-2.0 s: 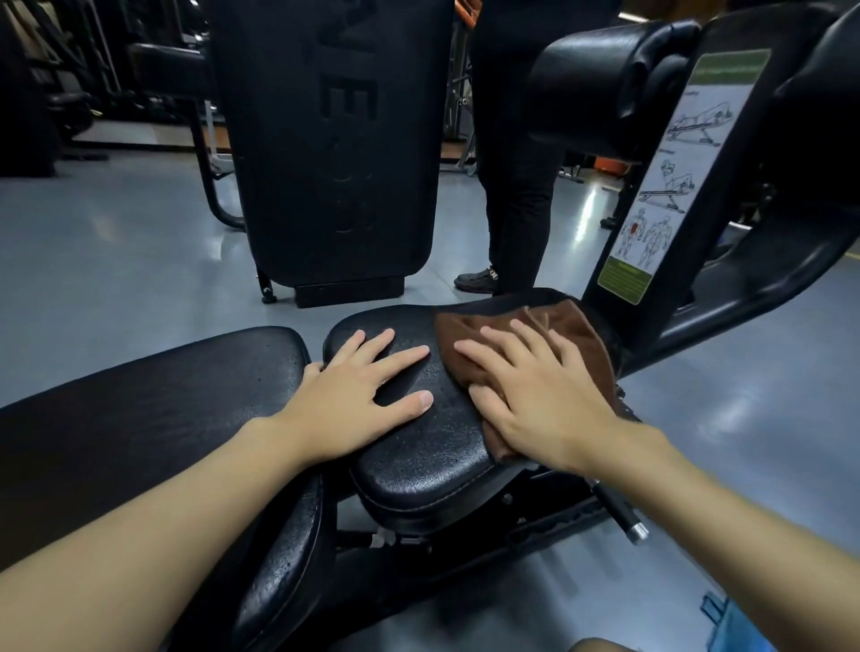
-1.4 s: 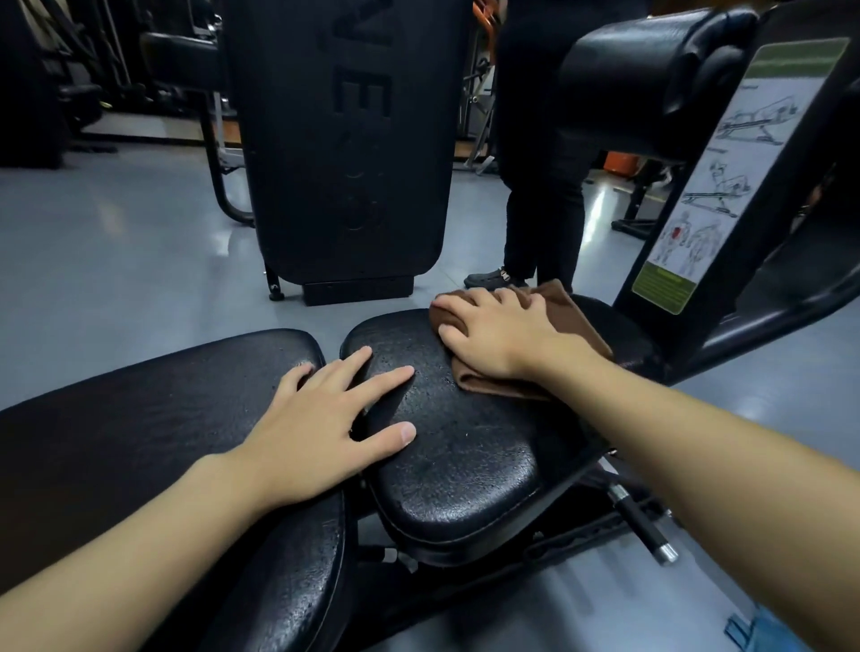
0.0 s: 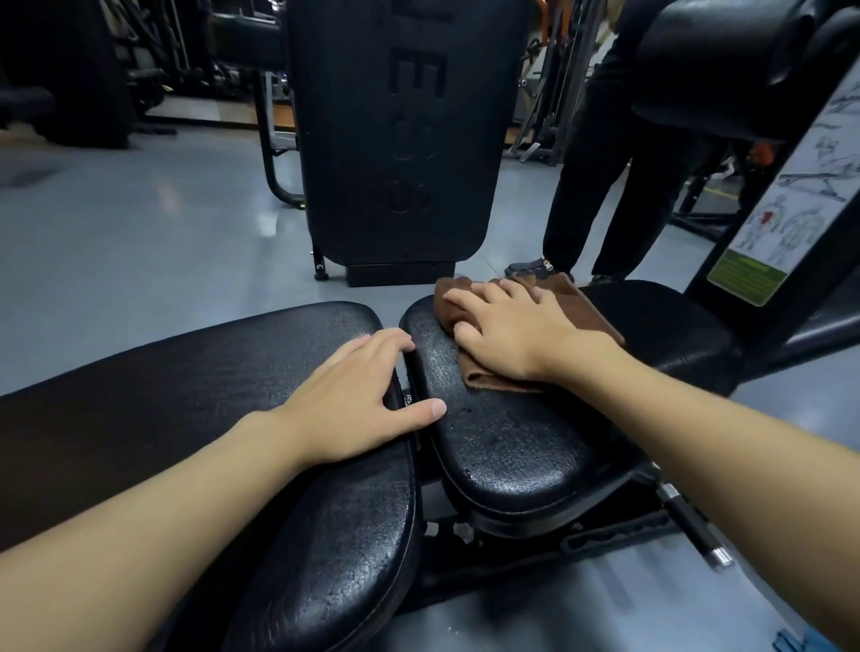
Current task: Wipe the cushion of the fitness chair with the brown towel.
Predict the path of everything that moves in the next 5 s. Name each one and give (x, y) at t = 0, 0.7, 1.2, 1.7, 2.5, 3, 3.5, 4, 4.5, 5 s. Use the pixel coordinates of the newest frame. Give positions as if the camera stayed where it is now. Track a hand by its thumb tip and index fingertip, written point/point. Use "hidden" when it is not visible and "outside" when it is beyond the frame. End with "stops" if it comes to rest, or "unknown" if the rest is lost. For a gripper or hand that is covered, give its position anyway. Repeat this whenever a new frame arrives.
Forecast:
brown towel: (524, 333) (513, 351) (490, 367) (510, 396) (631, 317) (512, 379) (664, 344) (542, 429) (650, 378) (626, 432)
left hand: (443, 405)/(419, 344) (433, 408)/(418, 356) (392, 363)/(388, 314) (385, 379)/(394, 333) (438, 402)/(425, 343) (417, 392)/(407, 321) (437, 405)/(426, 341) (418, 383)/(424, 341) (467, 400)/(476, 347) (469, 400)/(478, 351)
right hand: (460, 323)/(448, 296) (433, 335)/(423, 306) (417, 369)/(394, 339) (423, 384)/(408, 341) (555, 286)/(552, 276) (425, 373)/(423, 325) (607, 312)/(595, 282) (490, 435)/(464, 382) (592, 370)/(583, 328) (599, 414)/(596, 367)

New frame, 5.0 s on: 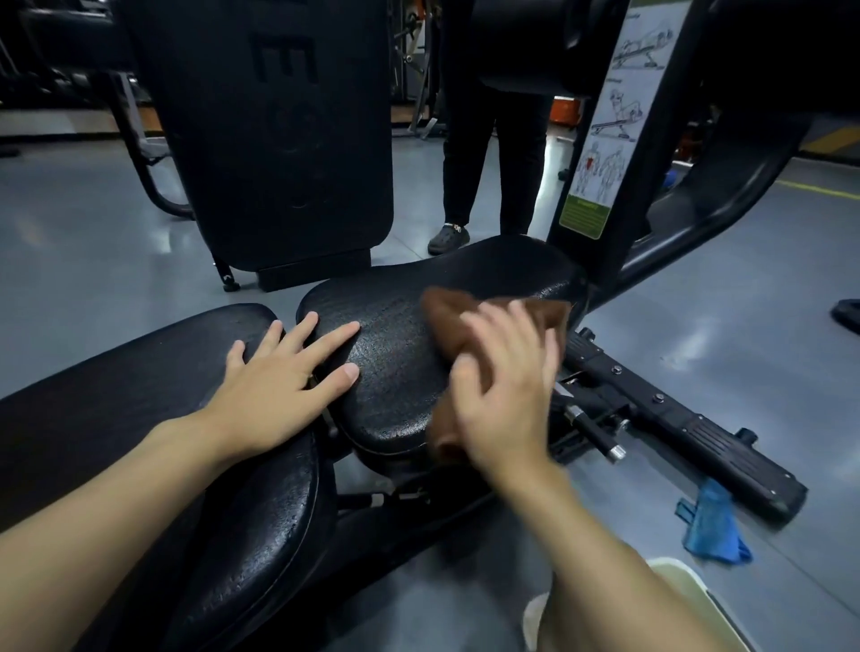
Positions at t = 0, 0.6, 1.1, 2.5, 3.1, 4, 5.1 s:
brown towel: (492, 363) (513, 357) (537, 306) (502, 259) (466, 265) (358, 299) (415, 393)
left hand: (353, 366)/(362, 322) (363, 359)/(361, 330) (395, 366)/(395, 296) (369, 327)/(339, 267) (363, 326)/(298, 286) (303, 365)/(253, 323) (247, 430)/(257, 349)
right hand: (465, 353)/(463, 315) (491, 337)/(492, 301) (516, 295)/(553, 261) (452, 238)/(469, 252) (408, 258)/(423, 268) (275, 321)/(296, 327) (408, 505)/(374, 490)

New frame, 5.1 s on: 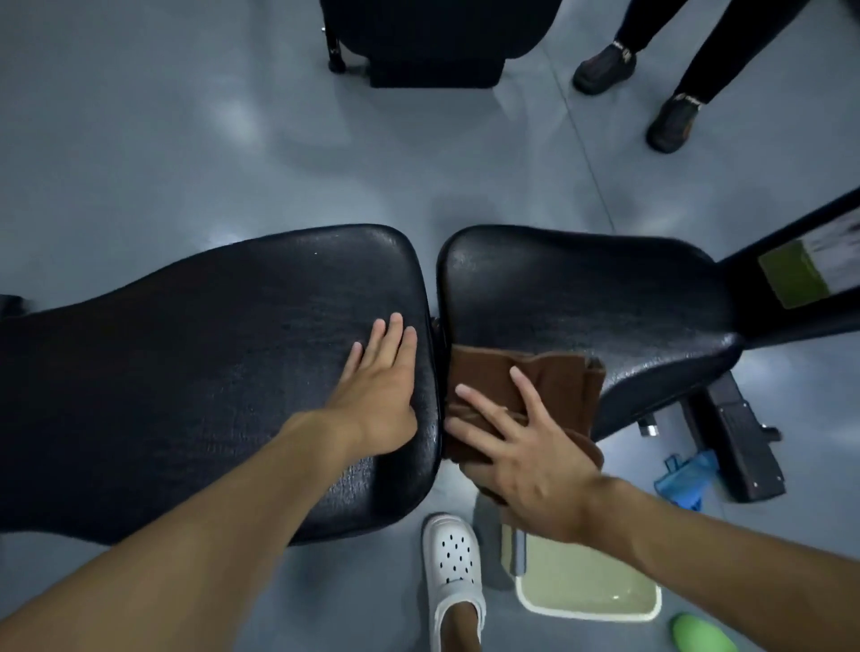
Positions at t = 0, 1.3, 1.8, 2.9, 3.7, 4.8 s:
brown towel: (524, 410) (404, 435) (397, 346) (333, 504) (371, 323) (350, 255)
left hand: (394, 406)/(407, 323) (311, 452)/(313, 349) (274, 467)/(293, 344) (226, 483)/(262, 356) (241, 442)/(267, 339) (218, 462)/(249, 351)
right hand: (493, 504)/(470, 473) (335, 475)/(360, 409) (336, 332)/(363, 290) (280, 519)/(289, 441) (311, 314)/(321, 278) (294, 257)/(312, 219)

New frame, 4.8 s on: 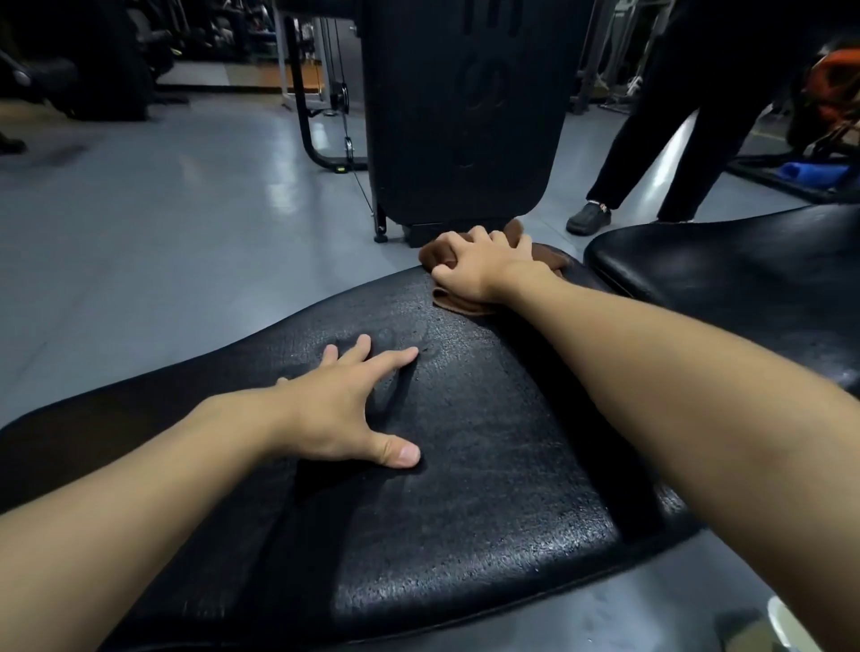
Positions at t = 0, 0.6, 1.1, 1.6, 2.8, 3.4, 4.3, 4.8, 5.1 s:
brown towel: (490, 266) (558, 475) (571, 484) (454, 300) (421, 357) (424, 448) (345, 328) (365, 369) (354, 395)
left hand: (418, 467)/(417, 350) (427, 466)/(394, 362) (627, 485)/(577, 392) (485, 276)/(470, 254) (456, 321)/(451, 292) (458, 423)/(466, 370) (374, 321)/(384, 294) (353, 401)/(410, 329) (405, 390)/(398, 347)
right hand: (440, 270)/(445, 246) (470, 521)/(464, 428) (588, 327)/(561, 302) (549, 336)/(546, 296) (534, 362)/(523, 321) (532, 357)/(523, 317) (459, 369)/(449, 330) stops

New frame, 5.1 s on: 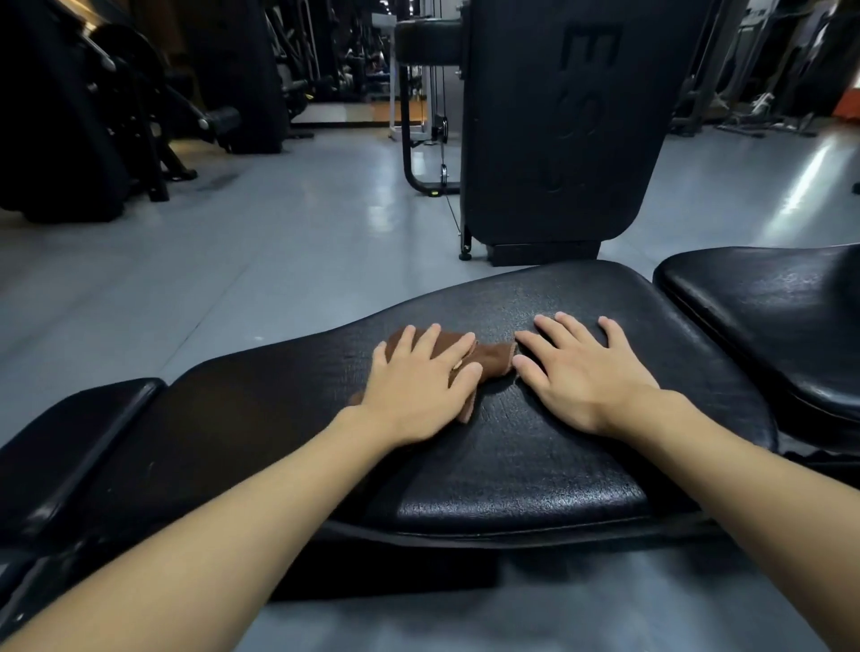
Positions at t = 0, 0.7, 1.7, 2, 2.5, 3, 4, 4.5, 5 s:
brown towel: (433, 370) (419, 368) (381, 475) (374, 393) (377, 352) (329, 477) (322, 415) (300, 422) (315, 353)
left hand: (474, 369)/(471, 337) (453, 355)/(449, 325) (417, 488)/(411, 414) (407, 376)/(402, 344) (397, 338)/(391, 316) (357, 483)/(352, 411) (345, 407)/(343, 369) (327, 418)/(316, 375) (331, 347)/(325, 326)
right hand: (517, 353)/(516, 328) (500, 369)/(488, 338) (464, 368)/(452, 339) (451, 376)/(445, 349) (444, 379)/(444, 346) (424, 377)/(416, 348) (413, 387)/(407, 357) (371, 405)/(372, 371) (371, 409)/(371, 371)

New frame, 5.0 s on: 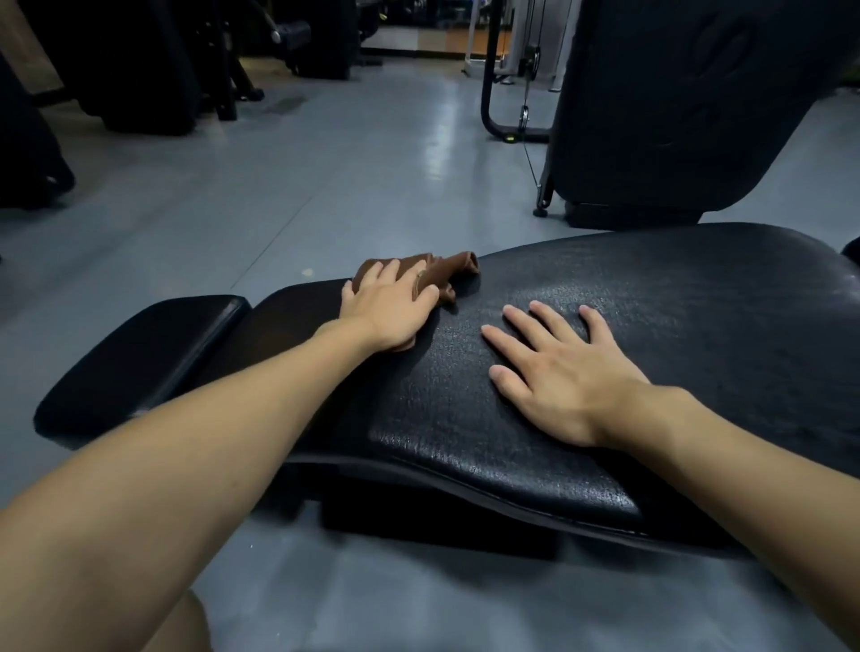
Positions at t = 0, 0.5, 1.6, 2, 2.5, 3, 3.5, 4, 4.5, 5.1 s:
brown towel: (410, 289) (370, 411) (342, 371) (317, 387) (337, 304) (267, 408) (300, 316) (267, 348) (278, 318) (465, 282)
left hand: (431, 285)/(421, 261) (399, 422)/(392, 357) (366, 370)/(373, 324) (331, 389)/(350, 332) (351, 296)/(364, 277) (272, 406)/(299, 350) (310, 306)/(322, 282) (286, 341)/(304, 307) (213, 323)/(231, 287) (373, 337)/(375, 298)
right hand: (498, 362)/(482, 318) (469, 356)/(454, 311) (424, 380)/(434, 343) (393, 381)/(404, 340) (382, 384)/(400, 341) (362, 383)/(368, 346) (318, 371)/(335, 335) (337, 384)/(361, 354) (223, 305)/(251, 264) (427, 274)/(431, 258)

